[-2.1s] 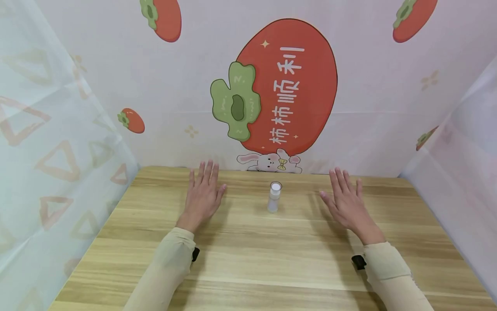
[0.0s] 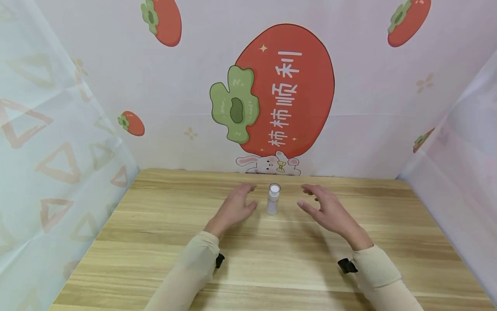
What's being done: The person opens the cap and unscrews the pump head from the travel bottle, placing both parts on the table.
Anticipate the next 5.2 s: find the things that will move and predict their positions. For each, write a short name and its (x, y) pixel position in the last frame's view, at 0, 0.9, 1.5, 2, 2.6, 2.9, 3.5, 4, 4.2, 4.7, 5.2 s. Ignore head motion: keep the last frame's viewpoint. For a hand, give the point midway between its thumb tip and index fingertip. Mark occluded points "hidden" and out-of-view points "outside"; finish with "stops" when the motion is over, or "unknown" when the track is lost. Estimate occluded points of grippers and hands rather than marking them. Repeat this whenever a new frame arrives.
clear plastic cap: (274, 190) (274, 190) (274, 190) (274, 190) (274, 190) (276, 191) (284, 198) (284, 205) stops
white pump head: (274, 194) (274, 194) (274, 193) (274, 193) (273, 193) (276, 193) (280, 200) (279, 206) stops
left hand: (253, 194) (265, 201) (270, 202) (273, 202) (273, 202) (273, 201) (272, 208) (268, 212) stops
right hand: (296, 195) (291, 196) (292, 197) (291, 198) (289, 199) (289, 198) (286, 201) (279, 206) (277, 209) stops

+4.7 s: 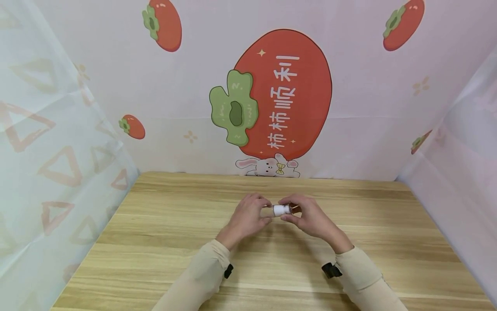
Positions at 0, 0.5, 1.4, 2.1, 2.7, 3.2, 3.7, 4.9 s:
clear travel bottle body: (267, 213) (268, 212) (261, 209) (252, 205) (244, 202) stops
clear plastic cap: (285, 209) (285, 209) (290, 207) (291, 206) (280, 207) (274, 209) stops
white pump head: (281, 210) (282, 209) (275, 208) (266, 200) (255, 193) stops
left hand: (268, 214) (269, 215) (263, 213) (254, 207) (246, 203) stops
right hand: (276, 213) (277, 212) (281, 211) (283, 207) (273, 208) (267, 210) stops

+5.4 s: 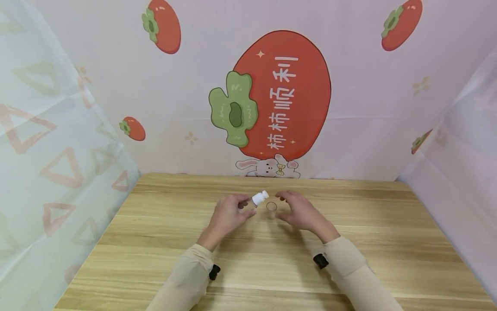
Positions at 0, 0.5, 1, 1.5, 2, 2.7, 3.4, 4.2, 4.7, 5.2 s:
clear travel bottle body: (249, 205) (257, 207) (262, 210) (268, 212) stops
white pump head: (260, 198) (271, 202) (276, 206) (283, 211) stops
left hand: (250, 206) (259, 209) (264, 212) (268, 214) (270, 212) (269, 215) stops

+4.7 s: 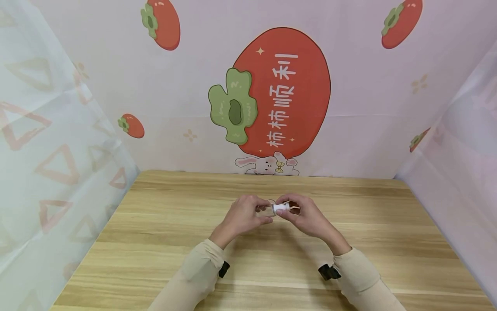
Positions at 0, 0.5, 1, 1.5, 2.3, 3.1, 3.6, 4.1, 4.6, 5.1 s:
white pump head: (281, 207) (282, 208) (282, 208) (282, 207) (283, 208) (289, 205) (295, 205) stops
right hand: (272, 211) (273, 208) (274, 212) (273, 211) (274, 211) (280, 208) (287, 206) (289, 207) stops

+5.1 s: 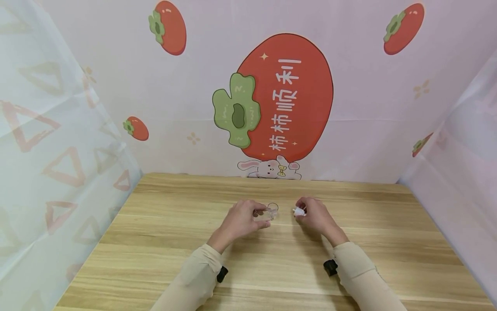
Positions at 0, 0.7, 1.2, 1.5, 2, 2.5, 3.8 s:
clear travel bottle body: (266, 214) (261, 212) (252, 207) (247, 204) (243, 202) stops
left hand: (265, 219) (262, 214) (256, 209) (251, 205) (244, 201) stops

